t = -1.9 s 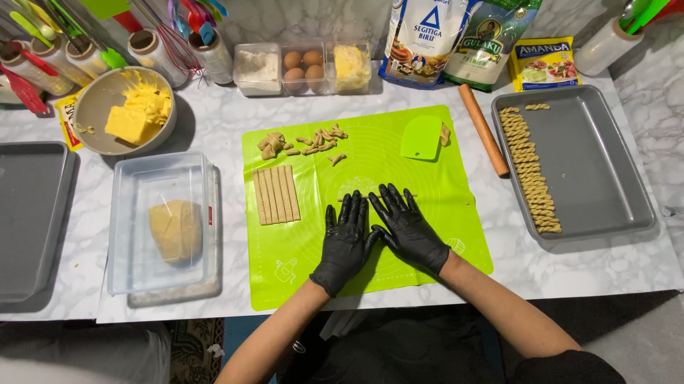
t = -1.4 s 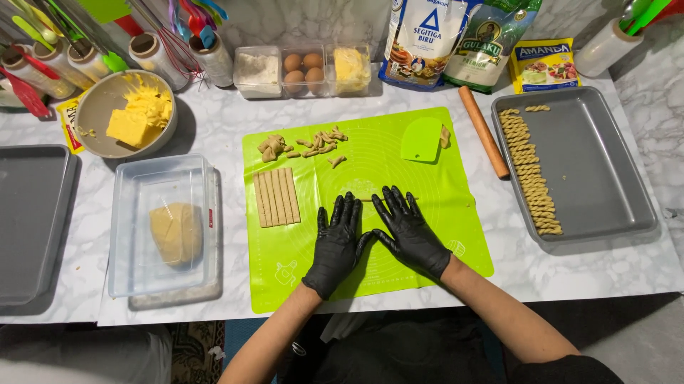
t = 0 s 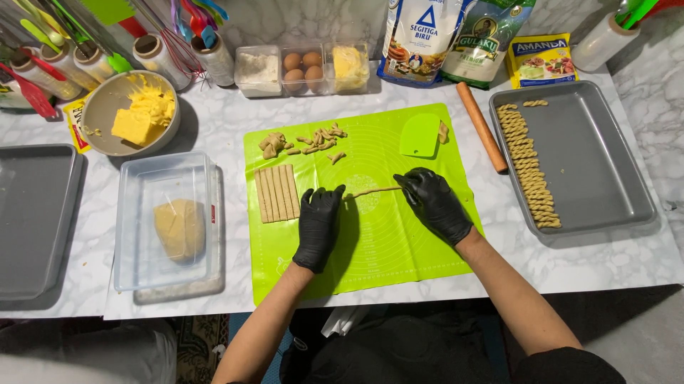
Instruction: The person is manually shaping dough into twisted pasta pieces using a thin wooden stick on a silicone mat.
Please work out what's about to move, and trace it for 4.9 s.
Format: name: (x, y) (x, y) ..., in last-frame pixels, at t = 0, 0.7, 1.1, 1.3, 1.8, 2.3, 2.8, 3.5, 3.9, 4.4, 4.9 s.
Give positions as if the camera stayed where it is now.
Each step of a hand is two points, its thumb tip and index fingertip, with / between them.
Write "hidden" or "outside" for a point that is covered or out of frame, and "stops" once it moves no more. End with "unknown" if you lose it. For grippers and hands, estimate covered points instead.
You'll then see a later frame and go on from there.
dough strip: (373, 191) (375, 192) (371, 196) (375, 192) (369, 194) (374, 193) (373, 174) (360, 171) stops
left hand: (336, 205)/(342, 188) (333, 210)/(338, 197) (329, 197)/(337, 184) (334, 207)/(339, 198) (329, 197)/(331, 193) (357, 183)/(361, 177) (379, 178)/(379, 164) (352, 174)/(347, 168) (353, 170)/(345, 162) (358, 172)/(355, 168) (358, 180)/(352, 166)
right hand: (402, 188)/(401, 182) (406, 193)/(400, 174) (406, 202)/(401, 196) (408, 191)/(403, 179) (408, 202)/(408, 196) (397, 189)/(392, 180) (373, 171)/(381, 137) (373, 175)/(375, 154) (369, 175)/(368, 164) (378, 167)/(376, 160) (382, 168)/(379, 160)

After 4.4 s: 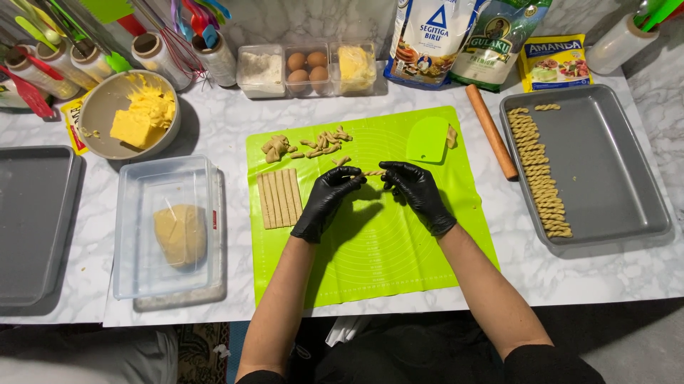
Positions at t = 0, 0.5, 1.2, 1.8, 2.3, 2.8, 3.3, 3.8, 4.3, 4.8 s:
dough strip: (370, 174) (367, 176) (376, 181) (377, 181) (378, 182) (377, 182) (377, 182) (380, 186) stops
green plastic dough scraper: (426, 140) (426, 140) (426, 140) (426, 140) (426, 140) (419, 138) (430, 174) (427, 268) (433, 284) (431, 281)
left hand: (364, 177)/(361, 172) (363, 184)/(357, 169) (363, 186)/(367, 183) (362, 185)/(360, 182) (362, 185)/(358, 184) (364, 184)/(358, 185) (363, 182)/(357, 184) (366, 186)/(364, 185) stops
right hand: (385, 171)/(382, 164) (388, 172)/(386, 164) (384, 172)/(383, 166) (423, 150)/(463, 119) (412, 152)/(453, 125) (404, 129)/(413, 114) (420, 164)/(421, 151) (412, 259)/(410, 234) (407, 301)/(420, 256) (415, 283)/(428, 265)

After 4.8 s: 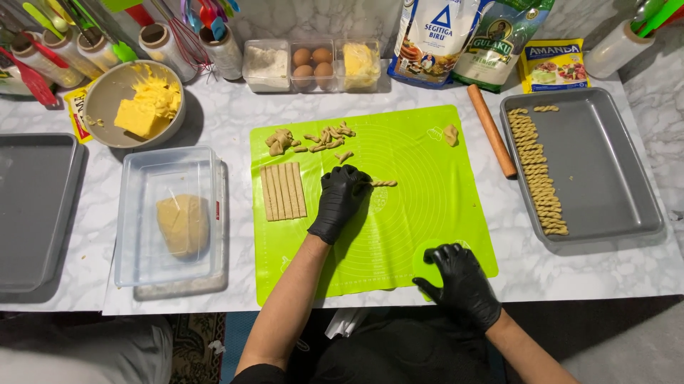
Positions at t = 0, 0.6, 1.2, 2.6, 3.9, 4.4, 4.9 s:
dough strip: (381, 183) (380, 184) (381, 182) (375, 181) (389, 177) (391, 174) (533, 113)
green plastic dough scraper: (431, 274) (432, 275) (432, 296) (376, 138) (442, 135) stops
left hand: (368, 184)/(367, 180) (368, 185)/(363, 181) (365, 180)/(365, 178) (364, 184)/(358, 183) (379, 184)/(378, 175) (378, 180)/(377, 170) (380, 187)/(383, 180)
right hand: (415, 277)/(428, 259) (419, 265)/(435, 239) (413, 302)/(437, 268) (373, 135)/(375, 122) (397, 176)/(397, 164) (399, 174)/(400, 162) (535, 117)/(538, 107)

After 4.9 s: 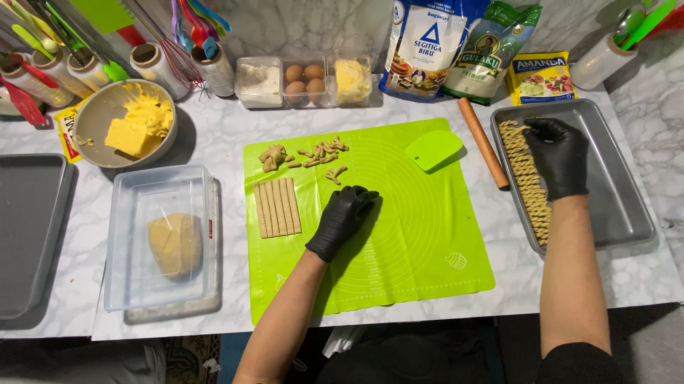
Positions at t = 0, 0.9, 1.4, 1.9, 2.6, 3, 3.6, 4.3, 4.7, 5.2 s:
dough strip: (522, 128) (528, 121) (537, 126) stops
dough strip: (295, 206) (295, 206) (291, 195) (286, 185) (371, 197) (369, 200) (372, 198) (373, 202) stops
left hand: (373, 202)/(377, 195) (343, 186)/(337, 177) (288, 181)/(285, 174) (293, 180)/(286, 180) (355, 193)/(351, 183) (347, 198)/(346, 196) (376, 217)/(362, 193) (379, 224)/(357, 196) (369, 217)/(351, 189) (365, 218)/(341, 190)
right hand: (524, 131)/(526, 121) (530, 128)/(530, 124) (407, 191)/(404, 184) (359, 214)/(353, 210) (382, 204)/(380, 192) (388, 199)/(386, 193) (377, 213)/(371, 186) (379, 220)/(378, 189) (381, 217)/(382, 184) (388, 220)/(385, 187)

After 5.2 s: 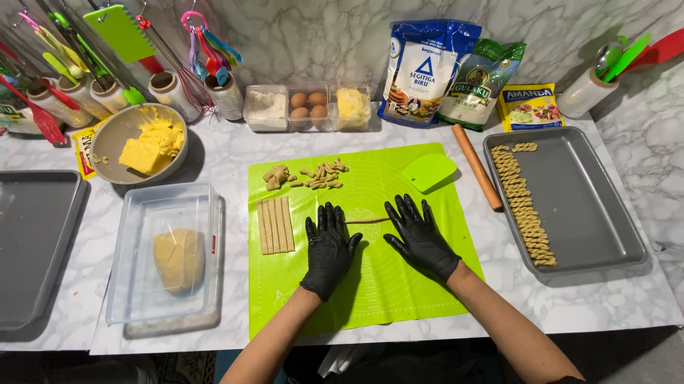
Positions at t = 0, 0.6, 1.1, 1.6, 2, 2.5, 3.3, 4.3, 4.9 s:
dough strip: (368, 221) (367, 222) (366, 233) (367, 235) (367, 226) (367, 222) (365, 227) (370, 228) (371, 230)
left hand: (362, 235)/(340, 208) (372, 244)/(359, 215) (374, 262)/(362, 230) (376, 264)/(359, 235) (371, 249)/(355, 220) (364, 248)/(348, 216) (338, 239)/(336, 212) (325, 234)/(328, 221) (346, 243)/(338, 218)
right hand: (385, 236)/(382, 205) (375, 242)/(368, 214) (374, 263)/(368, 230) (370, 265)/(362, 235) (364, 252)/(355, 220) (375, 230)/(378, 198) (400, 250)/(386, 228) (407, 238)/(406, 232) (397, 246)/(396, 220)

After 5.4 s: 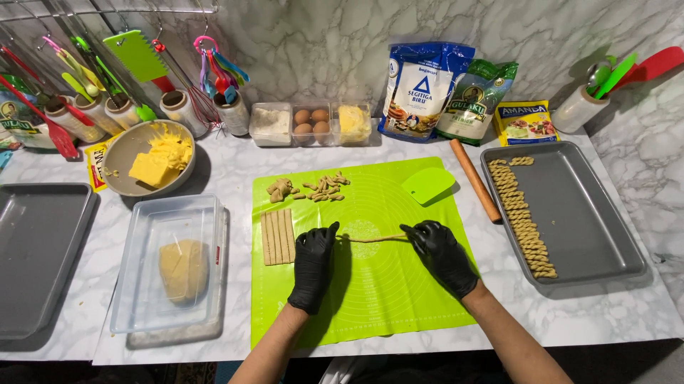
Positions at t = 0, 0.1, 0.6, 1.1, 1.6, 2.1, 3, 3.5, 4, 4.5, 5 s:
dough strip: (372, 241) (375, 239) (373, 241) (375, 228) (368, 221) (370, 218) (371, 216) (375, 216) (379, 216) (365, 212) (366, 213)
left hand: (327, 245)/(336, 222) (327, 253)/(335, 236) (327, 244)/(326, 237) (375, 221)/(377, 214) (367, 215)/(366, 207) (356, 214)/(354, 214) (349, 140)/(375, 135) (386, 199)/(395, 199) (367, 219)/(368, 215) (359, 215)/(359, 206) (359, 215)/(359, 206)
right hand: (412, 238)/(411, 236) (410, 238)/(405, 226) (412, 244)/(412, 238) (377, 219)/(375, 204) (356, 241)/(357, 204) (383, 210)/(380, 199) (382, 209)/(379, 203) (380, 220)/(381, 210) (381, 217)/(379, 205) stops

